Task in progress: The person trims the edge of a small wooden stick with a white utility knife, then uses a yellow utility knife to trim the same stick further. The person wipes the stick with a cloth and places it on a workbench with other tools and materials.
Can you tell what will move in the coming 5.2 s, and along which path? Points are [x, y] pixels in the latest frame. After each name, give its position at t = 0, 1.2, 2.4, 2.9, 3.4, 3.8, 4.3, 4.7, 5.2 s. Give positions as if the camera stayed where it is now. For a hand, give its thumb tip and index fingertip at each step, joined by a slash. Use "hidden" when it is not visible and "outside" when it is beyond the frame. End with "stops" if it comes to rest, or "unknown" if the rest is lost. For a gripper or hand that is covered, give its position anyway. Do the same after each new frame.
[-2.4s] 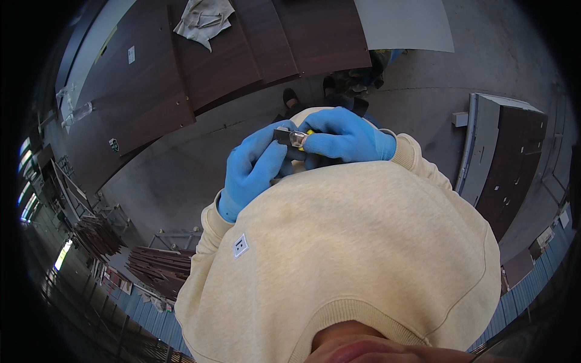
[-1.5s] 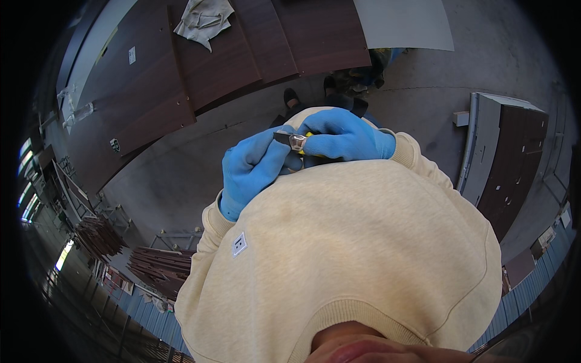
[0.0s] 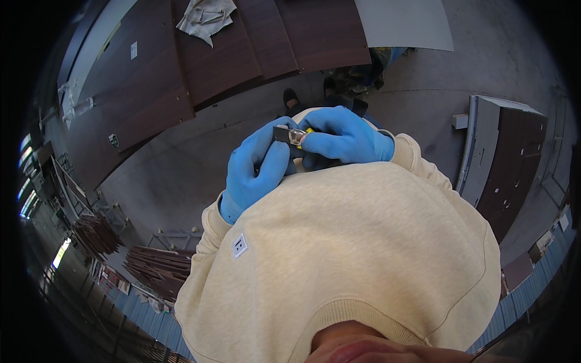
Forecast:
yellow utility knife: [304, 136] [302, 135] [304, 140] [305, 134] [303, 138] [305, 136] [305, 135] [308, 122] [307, 117]
white knife-shaped scraper: hidden hidden hidden hidden hidden hidden hidden [276, 124] [281, 107]
left hand: [279, 146]/[292, 125] [276, 141]/[286, 122] [282, 139]/[294, 130] [285, 149]/[295, 139] [280, 148]/[290, 126] [284, 146]/[292, 125] [288, 143]/[296, 131] [279, 130]/[288, 99] [279, 126]/[286, 91]
right hand: [300, 140]/[303, 148] [299, 139]/[299, 146] [297, 142]/[303, 149] [301, 132]/[300, 144] [298, 143]/[308, 149] [299, 140]/[307, 149] [300, 141]/[305, 146] [304, 128]/[306, 135] [302, 124]/[308, 132]

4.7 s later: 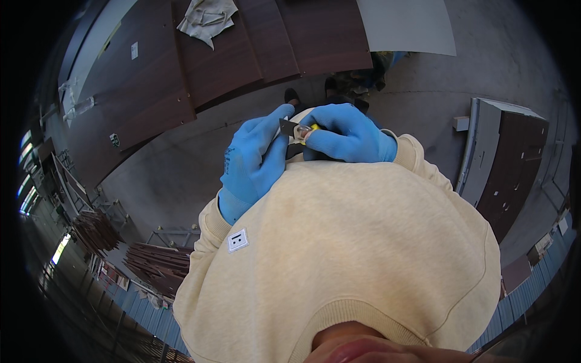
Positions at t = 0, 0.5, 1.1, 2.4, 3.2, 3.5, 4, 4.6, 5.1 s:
yellow utility knife: [309, 132] [308, 125] [310, 111] outside outside stops
white knife-shaped scraper: [277, 132] [282, 117] [278, 120] [275, 104] [259, 136] [229, 149] [211, 143] [215, 141] [223, 124]
off-white wiping cloth: [207, 19] [207, 19] [207, 19] [207, 19] [207, 19] [197, 29] [291, 107] [254, 33] outside
left hand: [280, 139]/[289, 108] [280, 134]/[288, 100] [279, 127]/[287, 96] [282, 93]/[283, 71] [247, 110]/[244, 94] [213, 126]/[212, 110] [195, 120]/[199, 104] [200, 114]/[204, 99] [214, 93]/[220, 77]
right hand: [305, 138]/[307, 143] [302, 133]/[309, 140] [305, 122]/[312, 130] outside outside [200, 32]/[192, 9] [294, 102]/[286, 97] [250, 39]/[249, 36] outside

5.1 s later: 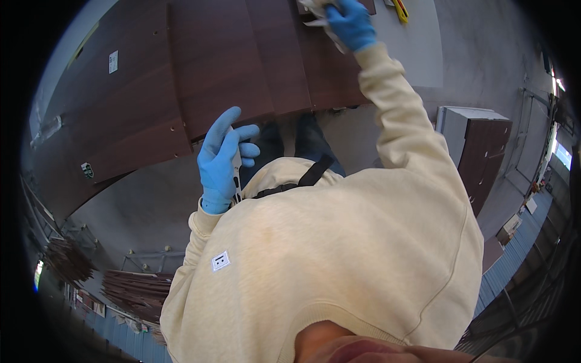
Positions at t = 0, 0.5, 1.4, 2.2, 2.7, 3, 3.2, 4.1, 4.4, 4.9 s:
white knife-shaped scraper: [236, 163] [234, 163] [239, 160] [230, 21] [227, 33] stops
off-white wiping cloth: [323, 16] [346, 121] [326, 42] [367, 37] [243, 139] [232, 179] [228, 190] [192, 186] [187, 192] [218, 184]
left hand: [233, 132]/[235, 111] [233, 131]/[237, 110] [245, 124]/[248, 103] [247, 7]/outside [236, 177]/[224, 166] [212, 203]/[220, 182] [219, 206]/[219, 203] [192, 216]/[180, 207] [195, 207]/[193, 186] [213, 192]/[217, 176]
right hand: [330, 13]/[324, 4] [354, 126]/[352, 117] [339, 48]/[337, 41] [390, 25]/[377, 17] [253, 117]/[243, 115] [224, 166]/[217, 173] [212, 171]/[209, 181] [203, 192]/[191, 181] [207, 199]/[189, 192] [210, 193]/[205, 182]

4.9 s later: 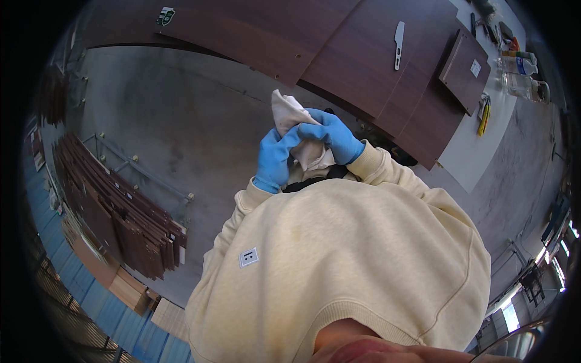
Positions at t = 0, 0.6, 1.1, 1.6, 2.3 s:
off-white wiping cloth: [300, 129] [286, 110] [246, 24] [258, 45] [287, 102]
left hand: [298, 130]/[305, 122] [266, 113]/[287, 112] [235, 120]/[255, 116] [241, 122]/[260, 118] [250, 110]/[265, 105]
right hand: [300, 127]/[289, 117] [294, 102]/[294, 88] [265, 27]/[253, 18] [270, 46]/[255, 44] [290, 94]/[286, 86]

